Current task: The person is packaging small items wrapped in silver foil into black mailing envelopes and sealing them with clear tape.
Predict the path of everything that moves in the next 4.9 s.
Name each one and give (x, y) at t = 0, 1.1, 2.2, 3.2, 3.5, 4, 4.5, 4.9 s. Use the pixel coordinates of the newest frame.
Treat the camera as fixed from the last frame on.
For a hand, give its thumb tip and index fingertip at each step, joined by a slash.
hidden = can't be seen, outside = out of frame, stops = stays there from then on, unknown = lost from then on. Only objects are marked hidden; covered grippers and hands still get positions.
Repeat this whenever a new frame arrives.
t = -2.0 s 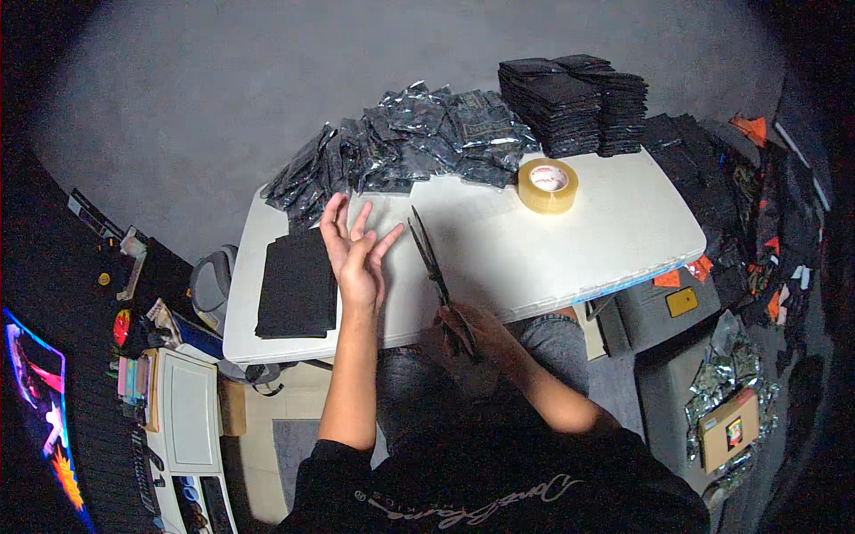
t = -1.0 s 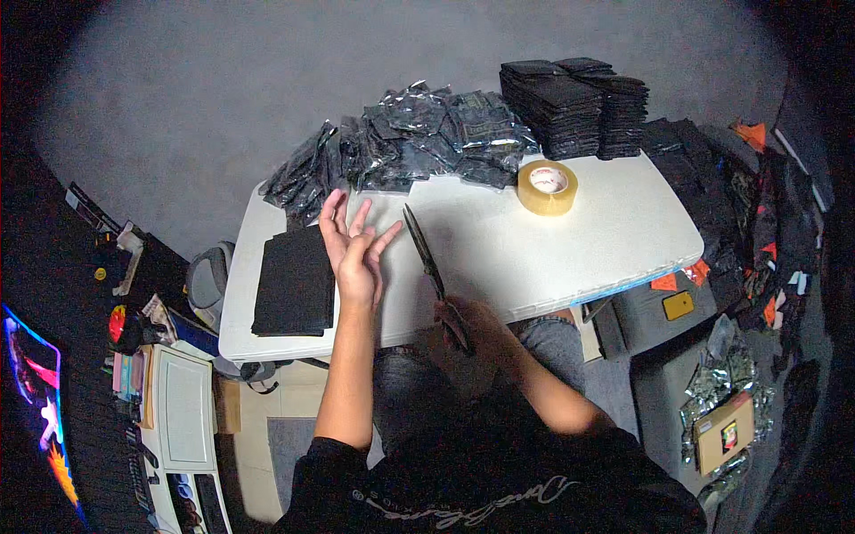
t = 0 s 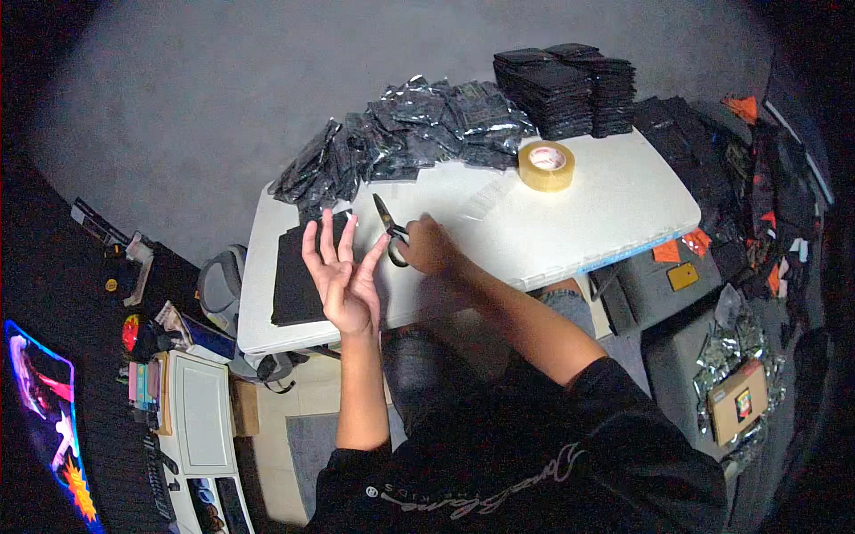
left hand: (345, 263)/(311, 220) (414, 266)/(375, 245) (428, 261)/(399, 231) (430, 311)/(417, 262) (394, 264)/(378, 239) (409, 269)/(388, 240) (403, 296)/(403, 265) (432, 308)/(422, 273)
right hand: (398, 244)/(413, 240) (484, 309)/(479, 309) (499, 296)/(496, 298) (482, 296)/(475, 293) (480, 313)/(476, 313) (480, 305)/(477, 303) (475, 318)/(483, 326) (468, 282)/(461, 277)

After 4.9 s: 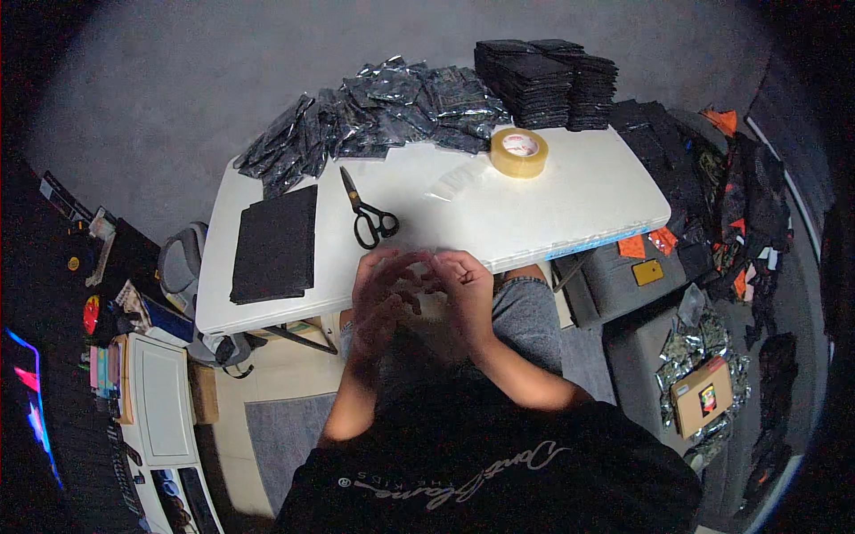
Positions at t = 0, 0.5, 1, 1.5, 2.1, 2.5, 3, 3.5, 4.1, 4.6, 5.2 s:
roll of clear packing tape: (518, 151) (518, 151) (518, 151) (518, 151) (518, 151) (516, 149) (526, 152) (546, 174) (528, 195) (519, 194) (518, 197)
left hand: (401, 284)/(392, 249) (411, 291)/(411, 278) (412, 295)/(411, 285) (413, 293)/(407, 288) (372, 255)/(370, 250) (417, 212)/(406, 200) (432, 201)/(427, 199) (399, 192)/(412, 180) (366, 186)/(364, 194) (350, 180)/(349, 189) (347, 179)/(348, 190)
right hand: (438, 260)/(431, 256) (428, 299)/(423, 299) (424, 293)/(419, 294) (419, 298)/(416, 298) (418, 306)/(422, 313) (503, 176)/(511, 158) (522, 175)/(528, 156) (548, 181)/(548, 168) (528, 182)/(537, 189) (520, 177)/(531, 189) (517, 178)/(528, 193)

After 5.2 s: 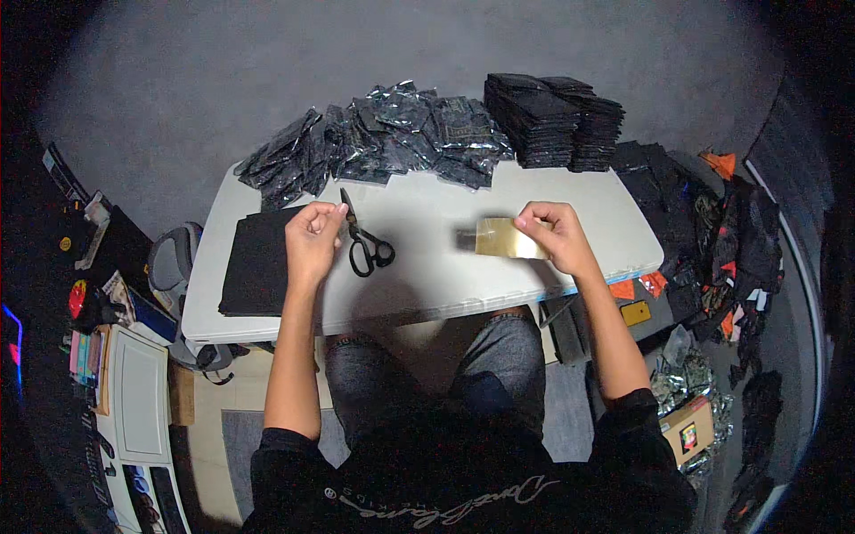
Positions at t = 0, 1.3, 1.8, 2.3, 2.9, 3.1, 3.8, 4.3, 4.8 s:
roll of clear packing tape: (513, 238) (518, 272) (529, 277) (533, 299) (554, 267) (553, 254) (545, 242) (529, 230) (598, 218)
left hand: (345, 206)/(344, 217) (348, 227)/(346, 242) (346, 228)/(345, 244) (374, 234)/(375, 243) (470, 239)/(474, 257) (485, 243)/(488, 262) (459, 235)/(463, 234) (482, 216)/(486, 218) (575, 195)/(567, 211)
right hand: (514, 220)/(523, 235) (536, 259)/(535, 267) (549, 270)/(547, 272) (586, 302)/(565, 295) (626, 262)/(582, 259) (622, 254)/(588, 264) (591, 241)/(571, 256) (550, 233)/(539, 221) (606, 211)/(608, 238)

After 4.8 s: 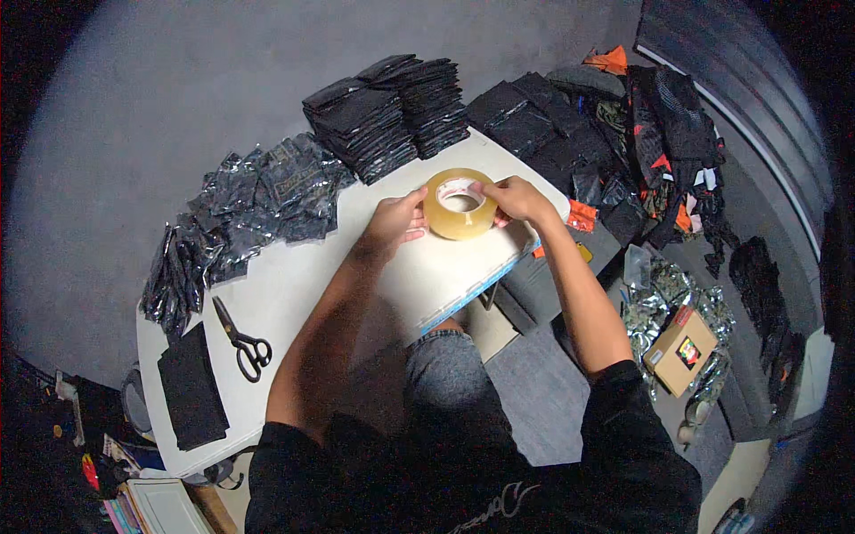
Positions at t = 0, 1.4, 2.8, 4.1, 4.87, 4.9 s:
black scissors: (236, 338) (249, 314) (454, 199) stops
black mailing envelope: (192, 388) (192, 388) (192, 388) (214, 387) stops
left hand: (424, 191)/(429, 207) (263, 315)/(252, 319) (264, 335)/(264, 354) (202, 336)/(197, 329) (213, 336)/(205, 336) (213, 336)/(206, 336)
right hand: (471, 187)/(490, 212) (278, 350)/(272, 322) (323, 349)/(293, 311) (211, 332)/(210, 320) stops

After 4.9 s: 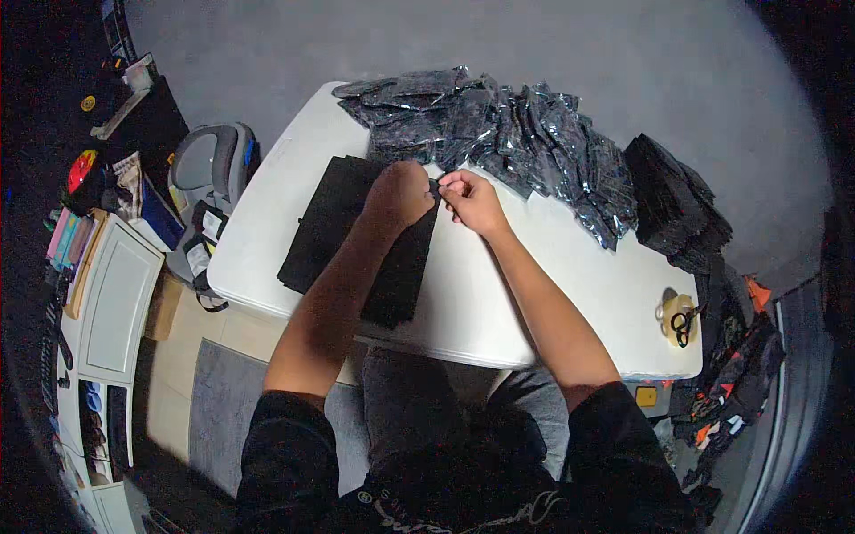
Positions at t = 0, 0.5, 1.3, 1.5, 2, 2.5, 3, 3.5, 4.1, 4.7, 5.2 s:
black mailing envelope: (366, 243) (361, 242) (365, 236) (362, 237) (355, 224) (354, 194) (544, 249) (560, 252) stops
left hand: (426, 197)/(418, 190) (418, 190)/(410, 185) (431, 190)/(415, 180) (420, 184)/(407, 179) (374, 135)/(376, 142) (392, 98)/(394, 98) (544, 209)/(553, 203) (529, 198)/(520, 194) (533, 194)/(531, 195) (536, 193)/(530, 198) (540, 198)/(537, 200)
right hand: (440, 190)/(440, 186) (433, 189)/(436, 191) (434, 190)/(425, 181) (433, 191)/(429, 181) (436, 195)/(436, 185) (433, 179)/(432, 178) (558, 211)/(551, 207) (587, 221)/(605, 207) (553, 194)/(558, 183) (554, 196)/(557, 190) (553, 197)/(556, 193)

